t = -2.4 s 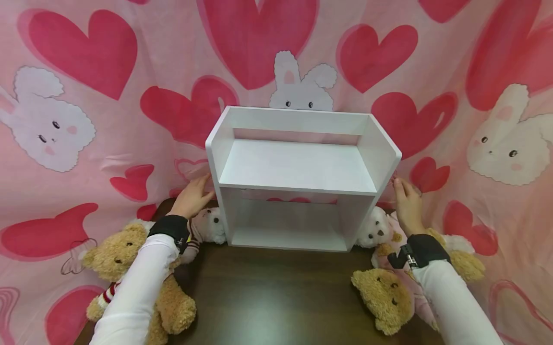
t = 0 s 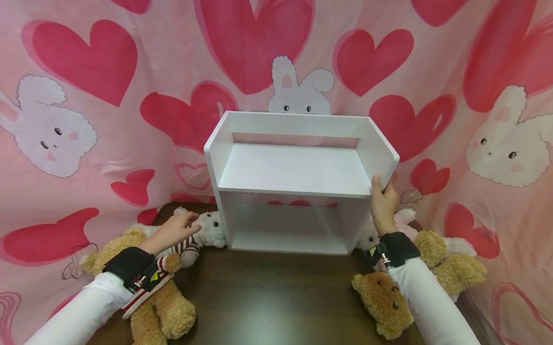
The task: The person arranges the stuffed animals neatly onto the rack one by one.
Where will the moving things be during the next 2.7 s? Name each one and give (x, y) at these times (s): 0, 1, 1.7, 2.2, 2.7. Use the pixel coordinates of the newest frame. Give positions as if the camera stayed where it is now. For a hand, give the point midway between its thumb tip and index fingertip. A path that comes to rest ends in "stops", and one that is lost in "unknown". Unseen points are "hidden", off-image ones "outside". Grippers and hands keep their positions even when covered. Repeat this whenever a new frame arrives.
left hand: (198, 224) (166, 234) (144, 241) (134, 254) (124, 268)

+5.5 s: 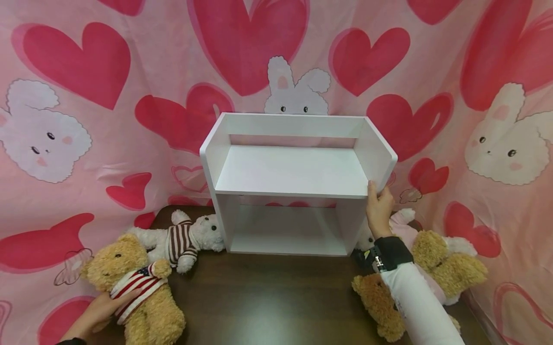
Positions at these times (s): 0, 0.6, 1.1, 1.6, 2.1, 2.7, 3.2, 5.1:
tan teddy bear in flag sweater: hidden hidden (141, 286) (142, 287) (146, 287) (145, 282) (150, 275) hidden

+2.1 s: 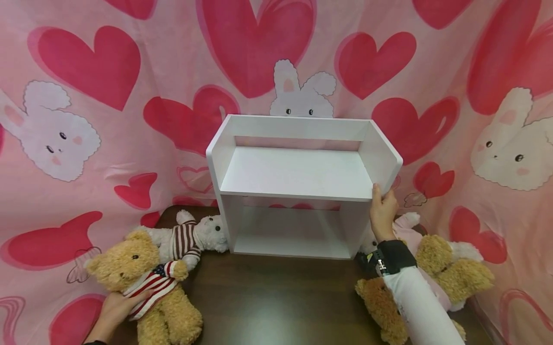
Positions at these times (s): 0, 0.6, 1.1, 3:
tan teddy bear in flag sweater: (150, 286) (150, 281) (156, 273) hidden
left hand: (134, 291) (133, 276) (145, 265) unknown

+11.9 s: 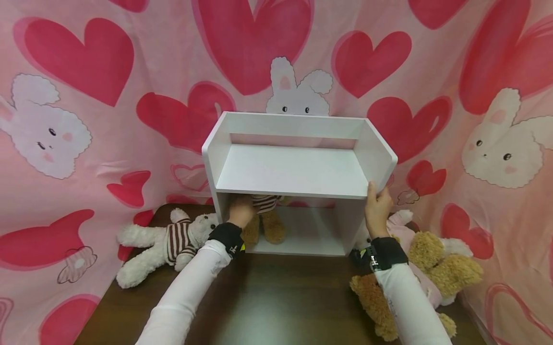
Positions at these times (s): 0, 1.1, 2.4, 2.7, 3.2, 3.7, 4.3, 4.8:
left hand: (257, 204) (260, 233) (249, 247) (239, 248) (226, 247) (216, 242) (209, 235) (205, 227)

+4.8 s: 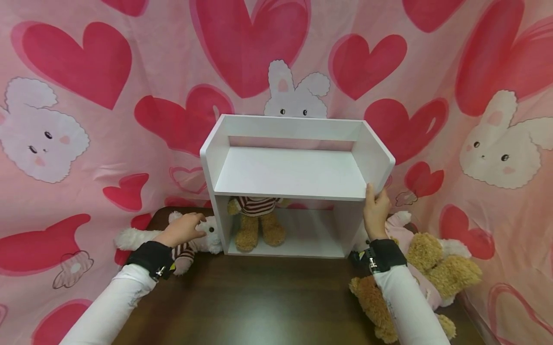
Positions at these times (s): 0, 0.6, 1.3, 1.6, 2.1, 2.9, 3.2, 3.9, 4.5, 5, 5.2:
white teddy bear in brown striped shirt: (179, 246) (179, 246) (179, 246) (179, 246) (179, 242) (172, 245) (171, 248) (170, 251) stops
left hand: (203, 230) (198, 227) (192, 231) (188, 234) (187, 238) (188, 244) (188, 246) (181, 245) stops

